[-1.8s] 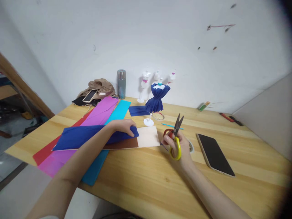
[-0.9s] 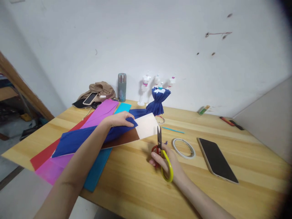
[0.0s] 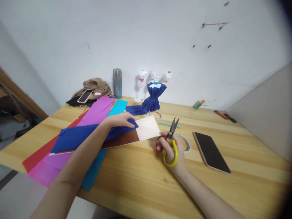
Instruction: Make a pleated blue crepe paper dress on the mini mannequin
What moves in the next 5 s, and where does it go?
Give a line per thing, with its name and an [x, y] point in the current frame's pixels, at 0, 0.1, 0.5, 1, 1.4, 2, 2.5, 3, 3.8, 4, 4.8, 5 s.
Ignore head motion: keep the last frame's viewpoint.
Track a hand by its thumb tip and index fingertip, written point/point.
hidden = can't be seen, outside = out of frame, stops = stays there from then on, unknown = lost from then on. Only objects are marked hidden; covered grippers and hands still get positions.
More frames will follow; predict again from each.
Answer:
scissors with red and yellow handles: [170, 142] [164, 146] [159, 153] [156, 153] stops
left hand: [134, 127]/[136, 126] [132, 123]/[134, 121] [128, 121]/[130, 119] [132, 120]/[134, 118] [134, 123]/[137, 121] stops
right hand: [159, 138]/[162, 135] [157, 142]/[157, 140] [150, 154]/[152, 153] [146, 152]/[146, 150] stops

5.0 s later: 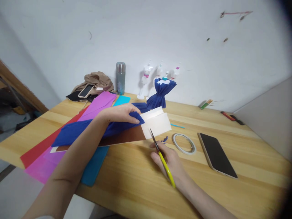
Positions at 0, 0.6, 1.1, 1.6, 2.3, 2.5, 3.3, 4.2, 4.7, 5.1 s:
left hand: [138, 122]/[141, 120] [138, 123]/[141, 122] [137, 123]/[139, 122] [137, 123]/[140, 122] [140, 125]/[143, 125] [140, 125]/[144, 125] [140, 126]/[143, 126] [140, 126]/[144, 126] [140, 127]/[143, 128] [142, 131]/[144, 130]
right hand: [150, 152]/[150, 151] [150, 151]/[151, 153] [149, 152]/[153, 156] [148, 153]/[153, 155] [150, 153]/[150, 154] [150, 153]/[150, 153] [150, 152]/[152, 155] [149, 154]/[152, 156] [151, 155]/[150, 155] [151, 156]/[153, 159]

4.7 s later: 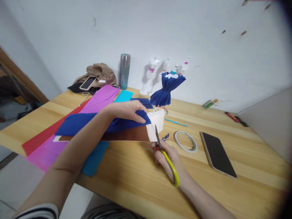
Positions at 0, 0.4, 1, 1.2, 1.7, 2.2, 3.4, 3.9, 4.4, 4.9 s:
left hand: [144, 122]/[146, 123] [145, 126]/[147, 125] [146, 127]/[149, 126] [146, 127]/[150, 127] [146, 127]/[148, 127] [146, 127]/[149, 127] [148, 132]/[151, 131] [148, 132]/[151, 131] [145, 131]/[152, 128] [146, 133]/[152, 132]

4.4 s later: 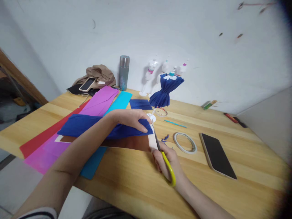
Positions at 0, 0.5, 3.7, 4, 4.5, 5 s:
scissors with red and yellow handles: [162, 151] [161, 153] hidden hidden [156, 176] [139, 160]
stack of blue, brown and cream crepe paper: [110, 133] [110, 133] [85, 120] stops
small cream crepe paper piece: hidden hidden [147, 139] [147, 139] [152, 141] [143, 117]
left hand: [145, 132]/[151, 129] [145, 134]/[151, 133] [102, 144]/[94, 143] [125, 135]/[119, 137] [147, 140]/[147, 134] [143, 118]/[140, 116]

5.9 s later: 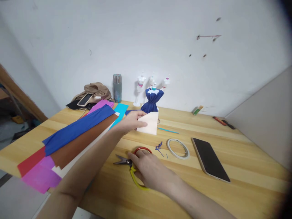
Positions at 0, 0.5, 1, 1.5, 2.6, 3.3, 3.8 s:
small cream crepe paper piece: [148, 123] [141, 134] [146, 133] [133, 144] stops
mini mannequin in blue pleated dress: [152, 102] [152, 102] [152, 102] [152, 102] [152, 103] [150, 113] hidden
thin turquoise paper strip: [168, 130] [168, 130] [169, 130] [169, 130] [167, 130] [171, 125] [175, 126]
left hand: [148, 126]/[149, 119] [136, 134]/[143, 132] [141, 133]/[141, 131] [134, 128]/[134, 129] [147, 125]/[146, 127] [146, 135]/[140, 138] unknown
right hand: [138, 172]/[129, 159] [162, 135]/[162, 136] [158, 130]/[158, 131] [172, 131]/[171, 131] [173, 132]/[172, 134] [173, 129]/[175, 131] [175, 129]/[178, 130]

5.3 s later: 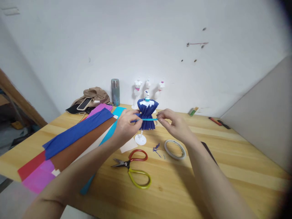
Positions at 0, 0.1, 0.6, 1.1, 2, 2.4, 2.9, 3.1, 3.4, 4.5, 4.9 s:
mini mannequin in blue pleated dress: [147, 115] [147, 115] [147, 115] [147, 115] [146, 115] [146, 115] [146, 115] [148, 115] [148, 116] [150, 121] [150, 121]
left hand: [139, 119]/[141, 124] [139, 119]/[141, 123] [139, 117]/[140, 122] [139, 114]/[138, 119] [141, 113]/[140, 115] [141, 112]/[140, 114] [142, 112]/[142, 113] stops
right hand: [159, 118]/[159, 122] [158, 118]/[159, 121] [154, 114]/[156, 117] [151, 111]/[150, 114] [149, 112]/[148, 113] [150, 112]/[150, 114] [150, 112]/[150, 113] [151, 113]/[149, 112] [151, 113]/[150, 113] [154, 118]/[151, 117] [155, 118]/[153, 117]

